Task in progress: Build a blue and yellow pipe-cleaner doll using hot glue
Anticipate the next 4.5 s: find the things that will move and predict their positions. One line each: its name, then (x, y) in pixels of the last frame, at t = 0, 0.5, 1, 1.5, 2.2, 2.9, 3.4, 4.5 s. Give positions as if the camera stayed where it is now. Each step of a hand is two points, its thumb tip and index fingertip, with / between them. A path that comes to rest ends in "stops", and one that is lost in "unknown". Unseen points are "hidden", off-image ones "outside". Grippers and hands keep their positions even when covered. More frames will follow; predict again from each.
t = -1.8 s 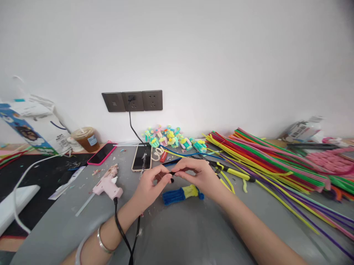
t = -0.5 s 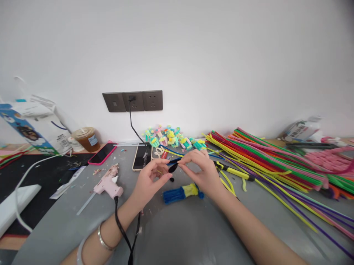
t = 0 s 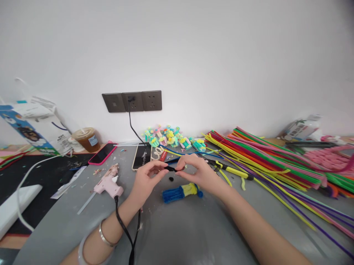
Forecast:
small black pipe-cleaner piece: (171, 169) (176, 176) (191, 168) (194, 178) (192, 182) stops
left hand: (167, 170)/(167, 167) (173, 176)/(174, 175) (179, 199)/(177, 183) (175, 196)/(176, 187) stops
right hand: (175, 172)/(180, 173) (176, 177)/(175, 174) (190, 169)/(187, 170) (192, 179)/(196, 180) (190, 183)/(192, 183) (191, 184)/(194, 183) (191, 184)/(193, 183) (192, 178)/(192, 178)

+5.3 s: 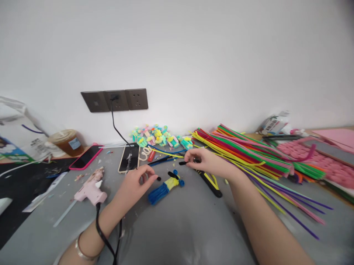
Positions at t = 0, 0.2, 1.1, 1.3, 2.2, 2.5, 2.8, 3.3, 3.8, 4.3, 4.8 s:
small black pipe-cleaner piece: (183, 163) (166, 170) (157, 170) (157, 170) (158, 175) (161, 173) (157, 177) stops
left hand: (156, 175)/(154, 179) (156, 175)/(156, 174) (149, 171)/(151, 170) (149, 171)/(150, 171) (158, 180)/(155, 182) (154, 175)/(154, 169) (156, 179)/(156, 178) (151, 175)/(152, 174) (151, 175)/(153, 176) stops
right hand: (187, 165)/(186, 164) (170, 168)/(170, 169) (161, 171)/(162, 172) (163, 170)/(162, 170) (160, 168)/(162, 171) (158, 171)/(158, 171) (155, 178)/(162, 178) (158, 174)/(164, 180) stops

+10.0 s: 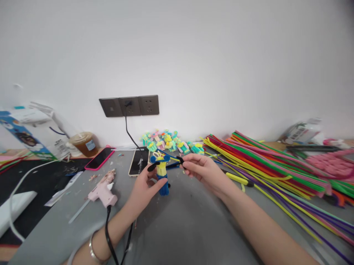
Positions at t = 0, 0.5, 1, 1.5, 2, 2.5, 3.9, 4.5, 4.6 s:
small black pipe-cleaner piece: (153, 166) (156, 166) (158, 167) (161, 169) (160, 168) (161, 167) (162, 171) stops
small black pipe-cleaner piece: (181, 160) (173, 167) (175, 168) (174, 169) (175, 169) (177, 170) (174, 169) stops
left hand: (166, 178)/(160, 166) (169, 182)/(163, 166) (169, 182)/(166, 169) (170, 185)/(169, 177) (169, 184)/(168, 177) stops
right hand: (183, 164)/(183, 162) (174, 173)/(177, 171) (177, 172)/(185, 167) (176, 175)/(184, 168) (177, 173)/(180, 166) (176, 167)/(182, 178) (175, 171)/(185, 176) stops

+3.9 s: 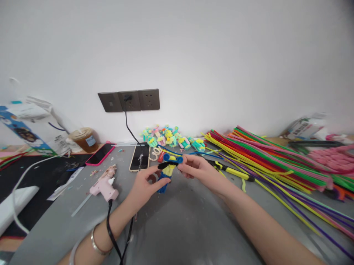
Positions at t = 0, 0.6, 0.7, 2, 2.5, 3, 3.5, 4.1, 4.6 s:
left hand: (169, 178)/(168, 173) (168, 178)/(168, 170) (168, 178)/(168, 171) (169, 177)/(168, 171) (170, 178)/(169, 170) (169, 178)/(169, 169) (169, 179)/(169, 168) (168, 179)/(169, 168) (167, 175)/(163, 165)
right hand: (177, 165)/(186, 171) (176, 165)/(185, 171) (175, 165)/(185, 171) (175, 167)/(186, 172) (175, 167)/(186, 172) (175, 168)/(186, 172) (175, 168)/(185, 173) (175, 167)/(186, 172) (175, 162)/(179, 166)

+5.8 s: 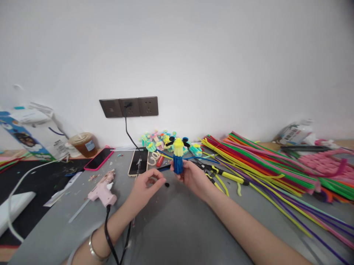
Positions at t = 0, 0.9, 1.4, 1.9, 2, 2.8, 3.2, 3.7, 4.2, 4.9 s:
blue and yellow pipe-cleaner doll: (178, 156) (167, 171) (166, 170) (181, 153) (182, 152) (193, 145) (178, 166) (183, 178) stops
small black pipe-cleaner piece: (169, 144) (153, 163) (153, 162) (173, 142) (174, 141) (188, 133) (167, 156) (173, 172) stops
small black pipe-cleaner piece: (187, 144) (168, 155) (167, 155) (189, 142) (189, 143) (202, 137) (181, 154) (185, 167) (186, 171) (186, 171)
long blue pipe cleaner: (196, 158) (196, 158) (196, 158) (196, 158) (196, 158) (196, 158) (196, 158) (196, 158) (199, 157) (233, 133)
left hand: (165, 178)/(162, 182) (156, 167)/(154, 171) (154, 167)/(155, 172) (160, 172)/(160, 174) (161, 174)/(161, 176) (165, 178)/(150, 188) (160, 172)/(152, 184) (161, 175)/(153, 187) (163, 177)/(160, 186) (159, 173)/(159, 178)
right hand: (180, 165)/(174, 166) (173, 177)/(166, 182) (165, 174)/(164, 179) (178, 157)/(177, 159) (180, 156)/(177, 158) (190, 149)/(185, 150) (176, 172)/(184, 179) (177, 183)/(192, 192) (204, 159)/(205, 158) (209, 140)/(214, 150)

